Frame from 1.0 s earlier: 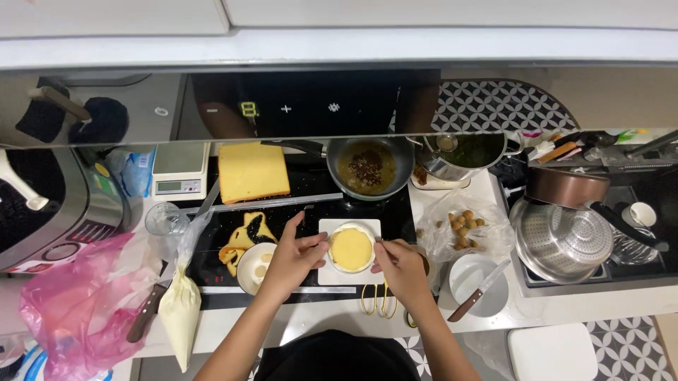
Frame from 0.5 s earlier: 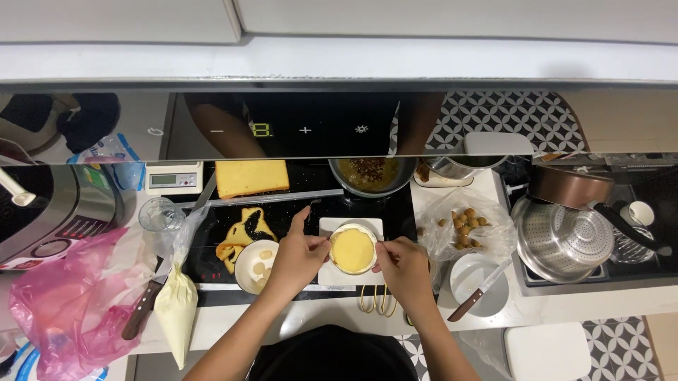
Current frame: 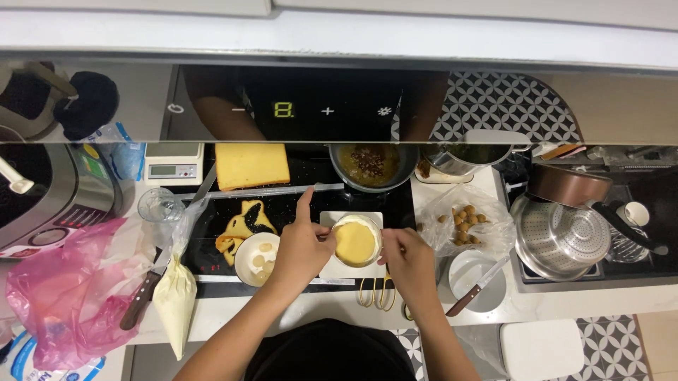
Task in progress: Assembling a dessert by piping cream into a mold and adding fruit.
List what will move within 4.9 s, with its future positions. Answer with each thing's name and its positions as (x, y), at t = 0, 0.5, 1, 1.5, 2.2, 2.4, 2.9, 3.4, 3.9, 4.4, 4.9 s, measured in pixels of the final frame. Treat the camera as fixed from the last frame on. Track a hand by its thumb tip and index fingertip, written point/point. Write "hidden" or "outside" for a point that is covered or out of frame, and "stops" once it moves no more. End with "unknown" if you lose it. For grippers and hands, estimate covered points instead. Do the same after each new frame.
round metal ring mold: (355, 242) (352, 243) (130, 324) outside hidden hidden hidden hidden hidden hidden hidden
left hand: (337, 234)/(309, 188) (333, 238)/(310, 183) (109, 355)/(31, 365) outside (346, 305)/(335, 284) (349, 282)/(343, 277) (356, 268)/(352, 264) (351, 259)/(347, 259) (348, 257)/(342, 259) (347, 261)/(337, 263) (331, 252)/(312, 248)
right hand: (385, 238)/(382, 236) (355, 273)/(370, 241) (342, 267)/(357, 242) (351, 260)/(367, 231) (363, 259)/(377, 227) (361, 258)/(380, 227) (360, 258)/(381, 228) (357, 260)/(382, 225) (353, 272)/(378, 223) (354, 258)/(375, 233) (358, 265)/(378, 238)

